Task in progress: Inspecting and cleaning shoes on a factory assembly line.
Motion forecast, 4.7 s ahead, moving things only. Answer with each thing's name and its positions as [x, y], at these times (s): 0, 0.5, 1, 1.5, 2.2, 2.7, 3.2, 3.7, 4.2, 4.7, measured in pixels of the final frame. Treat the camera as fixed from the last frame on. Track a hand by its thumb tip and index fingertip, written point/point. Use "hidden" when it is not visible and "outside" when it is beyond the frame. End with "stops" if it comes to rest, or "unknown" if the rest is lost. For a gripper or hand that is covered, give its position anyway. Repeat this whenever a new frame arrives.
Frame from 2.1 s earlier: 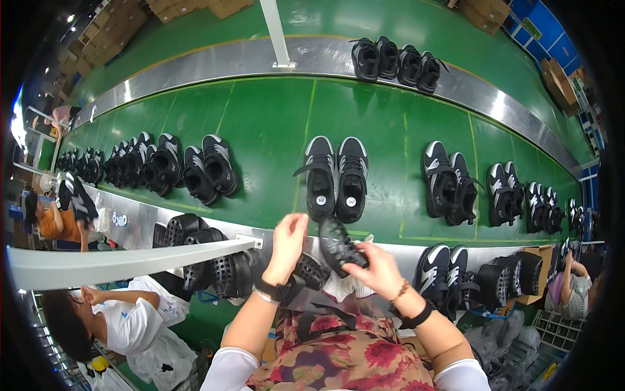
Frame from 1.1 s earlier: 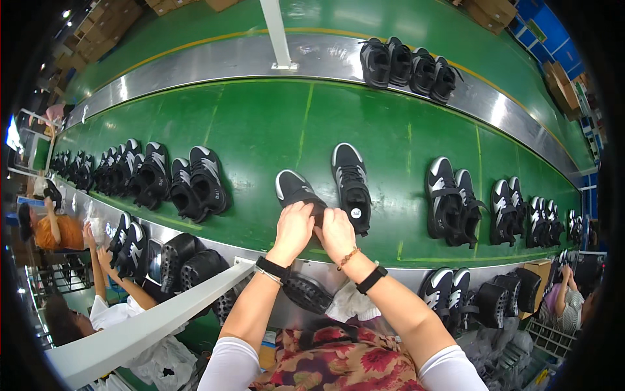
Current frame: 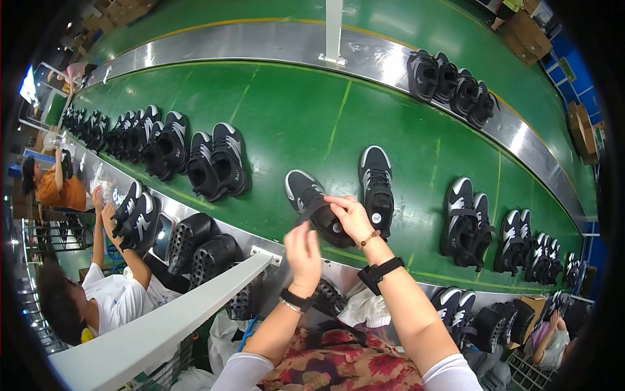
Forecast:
black and grey sneaker: [316, 207] [311, 206] [292, 201] [302, 194] [279, 184] [263, 183] stops
black and grey sneaker: [377, 191] [377, 191] [377, 191] [339, 175] [307, 179] [292, 178] stops
black and grey sneaker: [446, 305] [446, 305] [446, 305] [427, 311] [391, 220] [422, 212] [375, 212] [389, 215] [368, 201] [368, 201]
black and grey sneaker: [465, 313] [465, 313] [465, 313] [454, 316] [423, 220] [456, 219] [426, 223] [426, 223] [419, 214] [418, 214]
black perforated shoe insert: hidden hidden hidden hidden [467, 331] [467, 331] [460, 328] [455, 321] [431, 277] hidden
left hand: [313, 234]/[307, 222] [304, 228]/[305, 229] [296, 212]/[285, 200] [356, 213]/[350, 196] [313, 210]/[306, 202] [358, 231]/[357, 217] [383, 235]/[380, 201] [401, 230]/[406, 220] [415, 230]/[414, 225] [418, 239]/[418, 234]
right hand: [334, 204]/[327, 197] [326, 207]/[319, 200] [340, 251]/[343, 238] [422, 340]/[449, 321] [415, 243]/[419, 223] [436, 241]/[451, 222] [460, 338]/[468, 339] [446, 340]/[464, 334] [430, 294]/[442, 289] [408, 245]/[421, 239]

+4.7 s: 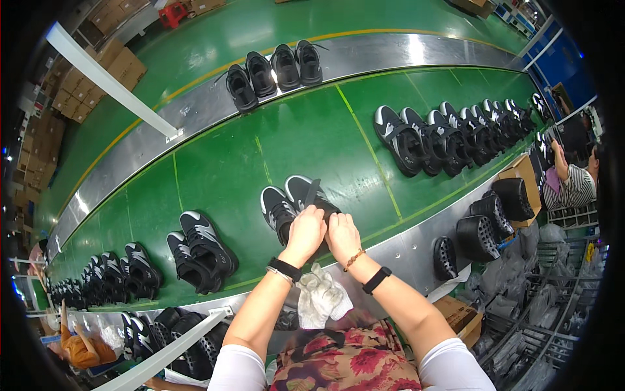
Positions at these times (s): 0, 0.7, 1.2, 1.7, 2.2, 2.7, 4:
black and grey sneaker: [311, 201] [308, 211] [305, 215] [298, 212] [294, 209] [156, 264] [156, 264]
black perforated shoe insert: hidden hidden hidden hidden hidden [279, 314] [289, 280]
left hand: [325, 221]/[322, 218] [312, 228]/[306, 214] [300, 237]/[300, 229] [299, 236]/[297, 228] [304, 230]/[303, 228] [252, 294]/[240, 287] [254, 241]/[256, 244]
right hand: [327, 230]/[333, 217] [328, 228]/[329, 226] [325, 211]/[326, 209] [315, 231]/[315, 218] [315, 219]/[315, 215] [296, 329]/[286, 309] [296, 283]/[288, 254]

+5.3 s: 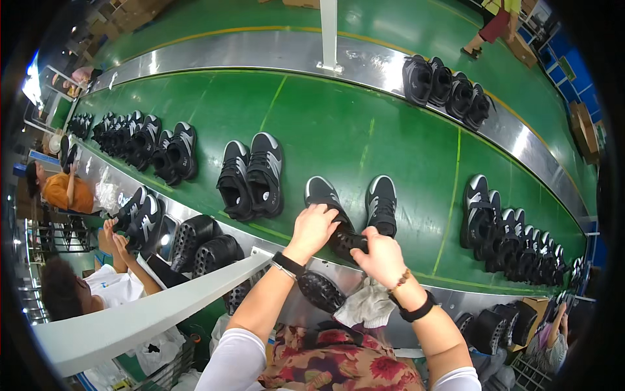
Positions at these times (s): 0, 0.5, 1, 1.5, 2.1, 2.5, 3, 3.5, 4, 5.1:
black and grey sneaker: [327, 210] [306, 205] [293, 197] [296, 199] [300, 204] [299, 205] [281, 195] [279, 189] stops
black and grey sneaker: [382, 207] [382, 207] [382, 207] [382, 207] [382, 207] [382, 207] [332, 195] [307, 179] stops
black and grey sneaker: [476, 212] [476, 212] [476, 212] [476, 212] [476, 212] [476, 212] [476, 212] [451, 206] [399, 207] [379, 207]
black and grey sneaker: [490, 225] [490, 225] [490, 225] [490, 225] [490, 225] [490, 225] [490, 225] [470, 215] [416, 222] [394, 227]
black perforated shoe insert: hidden hidden hidden hidden hidden hidden hidden hidden [468, 329] [440, 301]
left hand: [337, 223]/[337, 211] [310, 221]/[310, 210] [315, 217]/[316, 201] [310, 219]/[305, 202] [289, 223]/[290, 223] [294, 226]/[291, 226] [276, 210]/[270, 202] [342, 217]/[344, 202] [383, 235]/[373, 220] [410, 255]/[413, 243]
right hand: [358, 250]/[369, 238] [319, 233]/[327, 219] [322, 219]/[326, 218] [316, 200]/[313, 195] [309, 201]/[304, 197] [333, 194]/[327, 188] [332, 212]/[344, 192] [456, 233]/[466, 221] [392, 255]/[401, 247] [434, 323]/[452, 314]

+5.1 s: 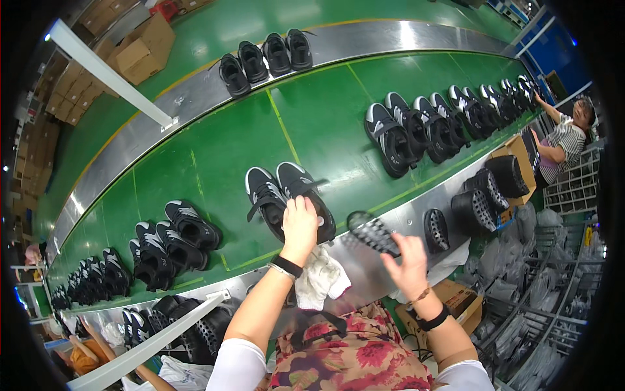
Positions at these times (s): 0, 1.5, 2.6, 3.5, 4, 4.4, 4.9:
black and grey sneaker: [268, 200] [268, 200] [268, 200] [268, 200] [268, 200] [268, 200] [256, 218]
black and grey sneaker: [306, 198] [290, 194] [290, 197] [288, 205] [285, 200] stops
black perforated shoe insert: hidden hidden hidden hidden [284, 288] [285, 281] [300, 265]
stack of black perforated shoe inserts: [282, 295] [282, 295] [282, 295] [282, 295] [282, 293] [277, 295] [267, 296]
left hand: [316, 216]/[310, 205] [302, 208]/[300, 205] [294, 220]/[290, 208] [281, 229]/[272, 220] [264, 280]/[260, 279] [262, 262]/[264, 264] [253, 240]/[247, 229]
right hand: [387, 256]/[397, 235] [306, 232]/[310, 223] [303, 211]/[304, 193] [317, 209]/[316, 207] [302, 298]/[293, 278] [305, 297]/[299, 273] [312, 272]/[313, 254]

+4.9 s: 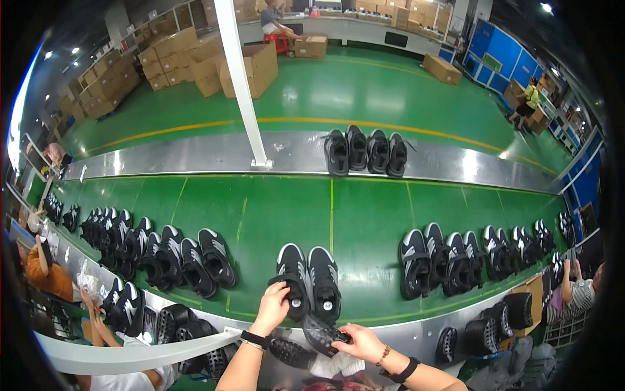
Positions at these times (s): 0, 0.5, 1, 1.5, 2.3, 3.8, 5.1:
black and grey sneaker: [293, 281] [293, 277] [281, 279] [289, 280] [291, 283] [232, 277] [226, 276]
black and grey sneaker: [414, 264] [414, 264] [414, 264] [414, 264] [414, 264] [381, 262] [340, 279]
black and grey sneaker: [436, 255] [436, 255] [436, 255] [436, 255] [436, 255] [407, 253] [359, 278]
black perforated shoe insert: [324, 335] [322, 314] hidden hidden hidden hidden hidden
left hand: [289, 298]/[289, 287] [309, 292]/[304, 281] [299, 291]/[297, 282] [299, 296]/[300, 290] [283, 296]/[278, 293] [250, 294]/[239, 279] [321, 299]/[321, 286]
right hand: [334, 344]/[338, 331] [332, 325]/[339, 313] [302, 297]/[305, 290] [300, 294]/[303, 279] [303, 282]/[301, 277] [380, 288]/[390, 269] [431, 364]/[449, 352]

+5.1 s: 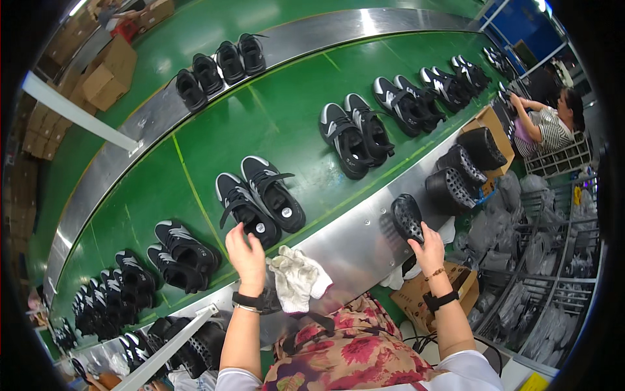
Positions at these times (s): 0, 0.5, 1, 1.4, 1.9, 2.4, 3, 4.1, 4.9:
black and grey sneaker: [247, 209] [229, 213] stops
black and grey sneaker: [273, 194] [266, 194] [258, 189] [259, 193] [256, 196] [255, 201] [248, 205] [246, 210] [246, 210]
black perforated shoe insert: [408, 218] [316, 235] hidden hidden hidden hidden hidden hidden hidden
left hand: [250, 236]/[241, 224] [274, 206]/[270, 196] [266, 207]/[266, 202] [268, 212]/[265, 207] [267, 217]/[263, 206] [250, 214]/[248, 196] [254, 223]/[254, 213] [242, 291]/[234, 288] [241, 284]/[244, 279]
right hand: [411, 243]/[424, 222] [335, 251]/[338, 232] [281, 219]/[281, 207] [277, 217]/[283, 194] [276, 211]/[279, 198] [265, 204]/[260, 200] [262, 186]/[264, 182] [278, 293]/[272, 279] [290, 300]/[284, 275]

